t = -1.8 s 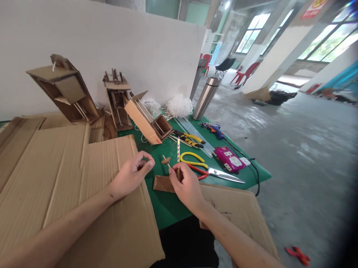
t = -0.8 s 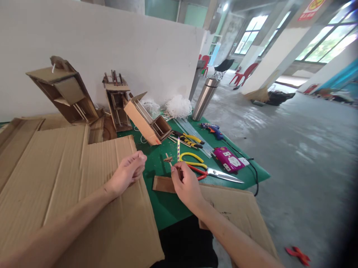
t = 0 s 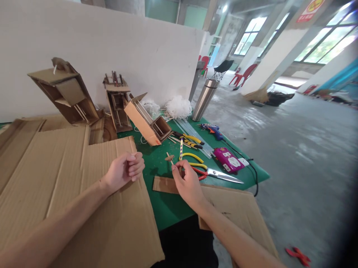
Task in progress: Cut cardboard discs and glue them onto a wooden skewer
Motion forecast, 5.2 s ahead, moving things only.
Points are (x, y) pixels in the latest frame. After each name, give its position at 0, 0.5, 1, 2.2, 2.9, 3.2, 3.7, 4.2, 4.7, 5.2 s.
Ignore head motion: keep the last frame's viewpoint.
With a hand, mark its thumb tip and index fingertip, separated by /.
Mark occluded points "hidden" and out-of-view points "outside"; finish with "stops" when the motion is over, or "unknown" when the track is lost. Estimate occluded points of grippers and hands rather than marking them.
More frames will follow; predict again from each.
short wooden skewer with cardboard disc: (169, 158) (168, 159) (168, 159) (155, 160) (170, 155) stops
yellow patterned pencil: (181, 157) (180, 158) (180, 155) (168, 150) (178, 150) (181, 151) (185, 150) stops
left hand: (138, 159)/(129, 165) (157, 171)/(157, 175) (154, 170)/(154, 177) (140, 149)/(139, 149) (141, 150)/(142, 152) (143, 152)/(141, 156) (140, 149)/(143, 158) (141, 150)/(143, 159) (143, 152)/(146, 156) (147, 157)/(150, 152)
right hand: (173, 166)/(175, 171) (172, 166)/(174, 171) (172, 168)/(172, 171) (165, 163)/(166, 166) (188, 156)/(181, 146) (191, 154)/(187, 153) (175, 155)/(173, 156) (145, 158)/(148, 164) (153, 151)/(153, 157) (149, 148)/(149, 154)

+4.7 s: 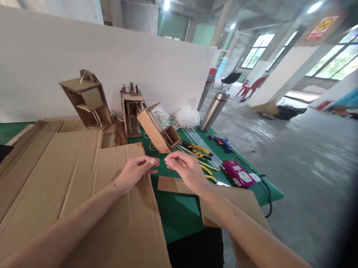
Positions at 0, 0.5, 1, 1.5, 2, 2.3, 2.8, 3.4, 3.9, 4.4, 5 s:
left hand: (157, 160)/(158, 163) (159, 165)/(162, 160) (156, 161)/(159, 164) (154, 159)/(156, 164) (155, 159)/(159, 163) (155, 161)/(158, 167) (158, 161)/(158, 162) (158, 167)/(160, 162) (161, 173)/(161, 168) (161, 171)/(164, 170) (153, 165)/(152, 174)
right hand: (167, 159)/(166, 165) (164, 156)/(163, 161) (163, 158)/(163, 163) (156, 169)/(153, 168) (155, 166)/(153, 168) (152, 165)/(154, 169) (158, 160)/(158, 165) (158, 164)/(158, 169) (157, 169)/(161, 173) (161, 166)/(163, 169) (160, 165)/(153, 175)

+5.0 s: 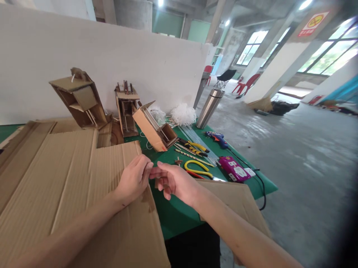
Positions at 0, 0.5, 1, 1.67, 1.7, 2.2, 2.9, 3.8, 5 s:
short wooden skewer with cardboard disc: (178, 162) (178, 162) (178, 162) (178, 162) (178, 162) (178, 162) (178, 162) (175, 163) (161, 179)
left hand: (149, 164)/(149, 173) (154, 165)/(156, 166) (154, 166)/(159, 162) (158, 169)/(164, 163) (159, 169)/(164, 164) (165, 194)/(164, 170) (164, 190)/(162, 177) (164, 192)/(160, 178) (160, 189)/(161, 177)
right hand: (157, 163)/(149, 174) (158, 160)/(154, 172) (155, 162)/(154, 169) (164, 153)/(163, 157) (166, 151)/(164, 155) (167, 111)/(170, 112) (155, 113)/(155, 111) (177, 169)/(181, 170) (168, 176)/(163, 182)

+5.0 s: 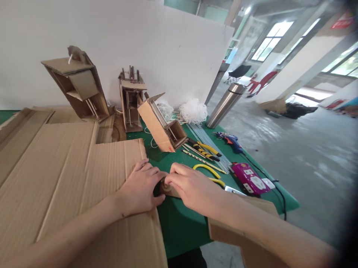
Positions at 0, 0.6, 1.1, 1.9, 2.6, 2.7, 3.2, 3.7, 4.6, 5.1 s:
short wooden skewer with cardboard disc: (166, 185) (166, 185) (166, 185) (166, 198) (168, 200) (168, 200) (169, 199) (169, 198) stops
left hand: (164, 196)/(166, 182) (164, 191)/(162, 186) (165, 191)/(162, 185) (162, 201)/(163, 194) (157, 191)/(157, 196) (157, 191)/(157, 197) (156, 191)/(155, 197) (155, 193)/(156, 200) (170, 193)/(166, 192) (168, 192)/(165, 195)
right hand: (175, 182)/(169, 189) (172, 180)/(165, 186) (170, 180)/(165, 184) (170, 193)/(164, 199) (169, 194)/(162, 201) (169, 194)/(162, 201) (170, 193)/(163, 200) (169, 192)/(163, 199) (170, 189)/(163, 194) (187, 163)/(185, 162)

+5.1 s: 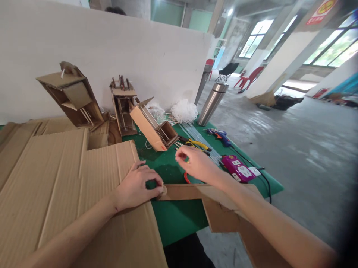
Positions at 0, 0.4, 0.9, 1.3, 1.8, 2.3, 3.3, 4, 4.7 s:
yellow patterned pencil: (189, 155) (186, 153) (206, 135) (211, 177) (202, 183) (201, 183) (200, 183) (200, 183) (203, 177)
right hand: (178, 159)/(176, 159) (188, 153)/(187, 154) (194, 160)/(191, 161) (179, 166)/(173, 186) (169, 175)/(181, 188) (171, 175)/(181, 189) (170, 179)/(181, 192) (170, 182)/(184, 194) (172, 173)/(181, 187)

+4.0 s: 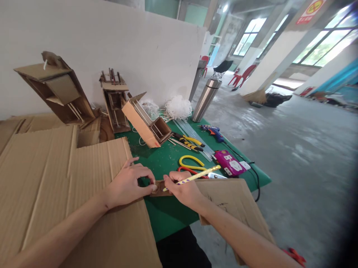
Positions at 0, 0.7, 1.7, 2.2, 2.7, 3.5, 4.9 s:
short wooden skewer with cardboard disc: (154, 188) (156, 184) (154, 178) (150, 165) (150, 173) hidden hidden
yellow patterned pencil: (192, 178) (195, 172) (195, 172) (196, 173) (187, 200) (188, 203) (176, 154)
cut cardboard piece with narrow strip: (224, 203) (224, 203) (224, 203) (224, 203) (228, 210) (217, 226) (225, 208)
left hand: (154, 186)/(153, 186) (154, 180)/(154, 182) (154, 175)/(151, 176) (146, 168)/(150, 168) (142, 178)/(151, 169) (159, 196)/(160, 179) (157, 192)/(152, 180)
right hand: (163, 178)/(177, 189) (165, 170)/(174, 183) (165, 170)/(173, 183) (169, 166)/(171, 183) (170, 172)/(167, 174) (163, 175)/(162, 178) (192, 170)/(195, 169)

